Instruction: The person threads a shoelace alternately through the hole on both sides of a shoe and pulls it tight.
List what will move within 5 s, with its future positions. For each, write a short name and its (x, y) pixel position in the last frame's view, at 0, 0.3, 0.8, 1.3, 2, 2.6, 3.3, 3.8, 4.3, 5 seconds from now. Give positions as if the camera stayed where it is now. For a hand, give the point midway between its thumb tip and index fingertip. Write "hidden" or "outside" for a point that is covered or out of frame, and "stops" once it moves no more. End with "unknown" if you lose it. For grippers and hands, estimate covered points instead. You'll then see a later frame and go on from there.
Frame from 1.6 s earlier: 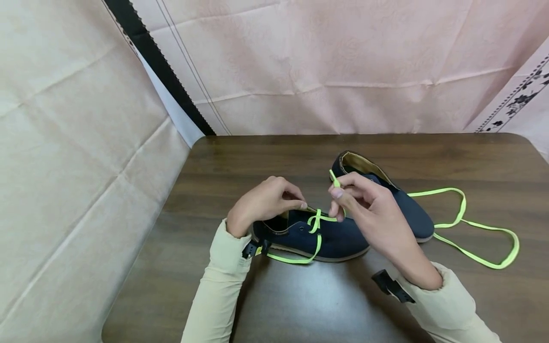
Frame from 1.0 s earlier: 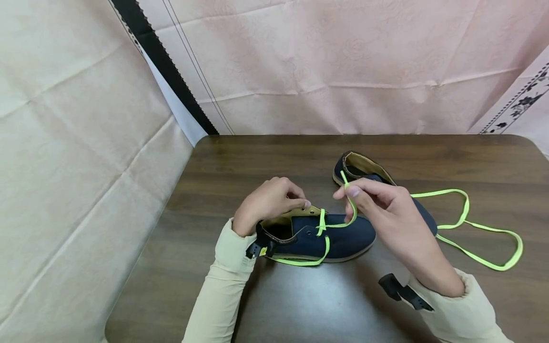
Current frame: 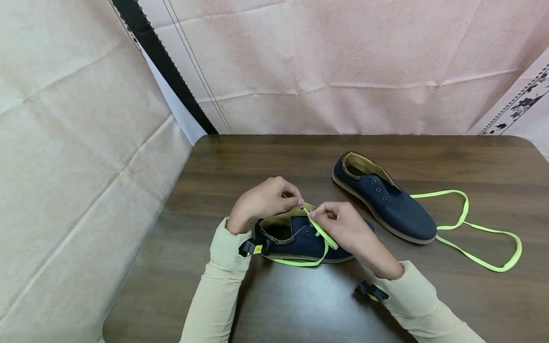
neon green shoelace: (324, 235) (324, 238) (323, 245) (319, 259) (324, 247) (323, 237) (321, 234) (319, 231) stops
left hand: (300, 204) (301, 205) (299, 204) (299, 205) (296, 199) (300, 206) (293, 191) (303, 206) (295, 194) (300, 204)
right hand: (309, 218) (308, 218) (307, 219) (304, 216) (305, 224) (308, 222) (308, 230) (313, 224) stops

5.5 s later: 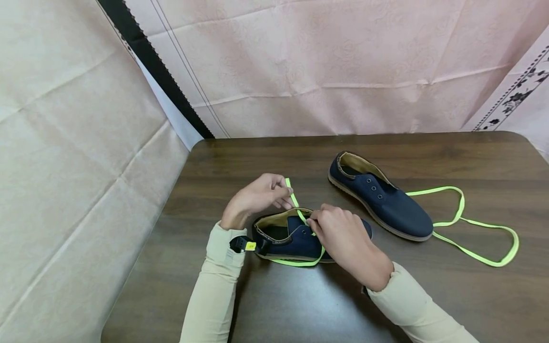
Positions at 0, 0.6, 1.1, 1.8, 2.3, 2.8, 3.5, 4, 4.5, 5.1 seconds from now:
neon green shoelace: (307, 224) (316, 228) (315, 227) (315, 227) (316, 226) (317, 226) (317, 228) (324, 239) (339, 233) (338, 234)
left hand: (289, 194) (287, 189) (284, 185) (273, 196) (293, 209) (315, 258) (317, 256) (332, 262) (336, 232) (337, 242)
right hand: (311, 225) (318, 204) (318, 219) (328, 228) (344, 254) (351, 255) (349, 259) (345, 252) (341, 245) (347, 229)

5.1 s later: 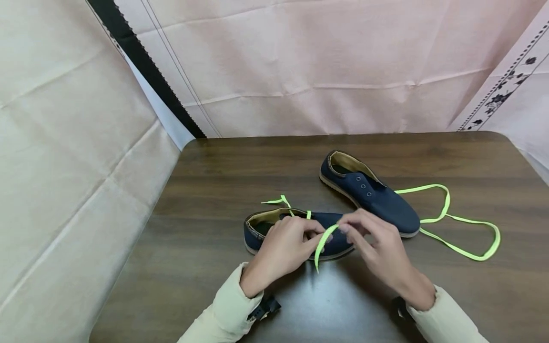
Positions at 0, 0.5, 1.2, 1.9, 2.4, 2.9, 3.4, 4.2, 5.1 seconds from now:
neon green shoelace: (328, 232) (324, 211) (312, 217) (311, 213) (318, 217) (313, 217) stops
left hand: (328, 239) (325, 234) (319, 208) (318, 192) (318, 183) (296, 198) (296, 212) stops
right hand: (337, 226) (330, 215) (314, 208) (321, 203) (312, 195) (304, 191) (305, 198) (303, 204) (302, 209)

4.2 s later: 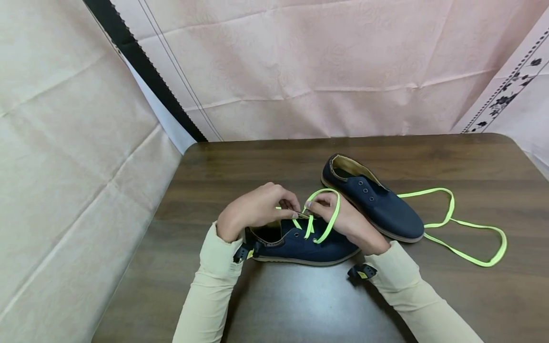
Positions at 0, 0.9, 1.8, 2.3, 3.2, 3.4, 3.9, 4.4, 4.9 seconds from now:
neon green shoelace: (314, 224) (313, 222) (312, 222) (312, 221) (308, 221) (307, 221) (307, 219) (306, 219) (303, 220)
left hand: (297, 217) (296, 218) (296, 216) (298, 221) (288, 209) (287, 204) (286, 200) (281, 199) (278, 197)

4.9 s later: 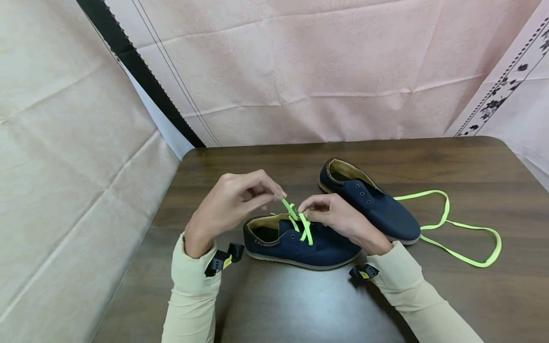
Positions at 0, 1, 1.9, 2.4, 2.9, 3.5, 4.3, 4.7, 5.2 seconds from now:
neon green shoelace: (301, 222) (299, 219) (298, 218) (299, 218) (293, 203) (306, 218) stops
left hand: (277, 199) (272, 183) (273, 181) (281, 191) (283, 195) (296, 220) (292, 218) (288, 236) (288, 240)
right hand: (299, 213) (301, 215) (302, 234) (307, 225) (282, 213) (296, 199) (299, 205) (299, 205) (297, 211)

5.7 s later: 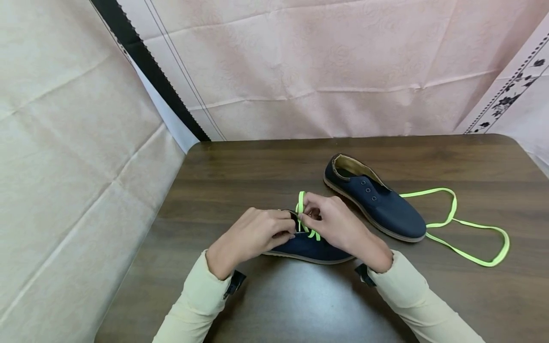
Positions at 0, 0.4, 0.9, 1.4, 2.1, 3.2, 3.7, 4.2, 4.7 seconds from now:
neon green shoelace: (302, 215) (300, 215) (299, 215) (299, 216) (305, 218) (308, 220) stops
left hand: (291, 238) (289, 238) (288, 239) (288, 238) (296, 240) (292, 247) (291, 250) (283, 264) (292, 262)
right hand: (299, 217) (300, 220) (299, 222) (298, 228) (304, 226) (307, 213) (313, 202) (309, 221) (311, 219)

